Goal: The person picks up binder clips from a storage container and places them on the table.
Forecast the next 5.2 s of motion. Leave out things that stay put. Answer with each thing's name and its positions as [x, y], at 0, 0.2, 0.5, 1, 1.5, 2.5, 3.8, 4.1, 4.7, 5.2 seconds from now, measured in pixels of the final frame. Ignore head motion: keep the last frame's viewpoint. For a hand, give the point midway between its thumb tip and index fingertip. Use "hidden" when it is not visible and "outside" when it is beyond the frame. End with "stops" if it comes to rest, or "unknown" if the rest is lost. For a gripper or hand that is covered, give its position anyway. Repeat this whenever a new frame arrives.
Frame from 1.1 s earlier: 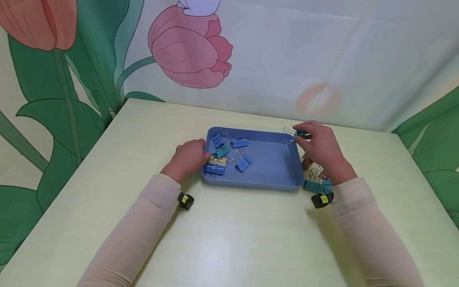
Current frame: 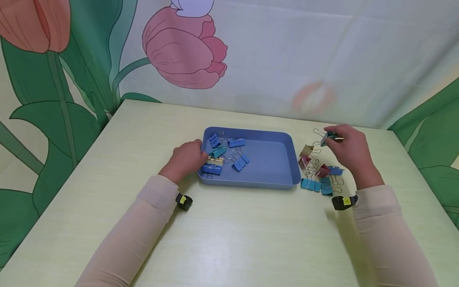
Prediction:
teal binder clip: [328, 138] [331, 141] [332, 144] [333, 149] [333, 151] [333, 152] [330, 154] stops
right hand: [309, 135] [312, 138] [313, 140] [312, 146] [311, 148] [310, 149] [307, 144] [303, 143] [291, 141] [279, 139]

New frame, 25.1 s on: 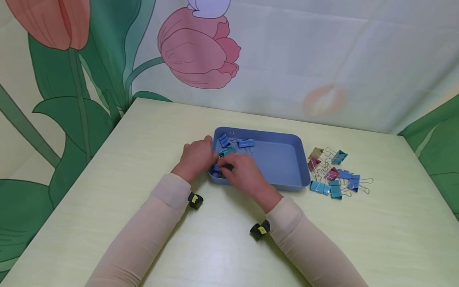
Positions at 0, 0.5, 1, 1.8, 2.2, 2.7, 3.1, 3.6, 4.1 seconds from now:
blue binder clip: [220, 169] [225, 165] [238, 160] [263, 161] [274, 166] [291, 170] [301, 174] [317, 181] [332, 189]
right hand: [216, 165] [224, 161] [236, 156] [262, 159] [273, 164] [288, 169] [298, 173] [312, 180] [325, 188]

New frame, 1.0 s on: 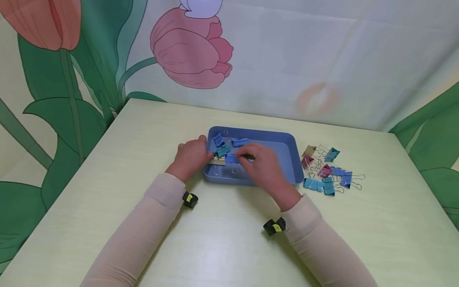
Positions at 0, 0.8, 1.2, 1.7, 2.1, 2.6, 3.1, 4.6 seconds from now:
blue binder clip: [232, 159] [257, 159] [269, 164] [285, 168] [295, 172] [311, 178] [325, 186] [346, 196]
right hand: [230, 155] [255, 157] [266, 162] [282, 167] [291, 171] [305, 177] [318, 185] [338, 194]

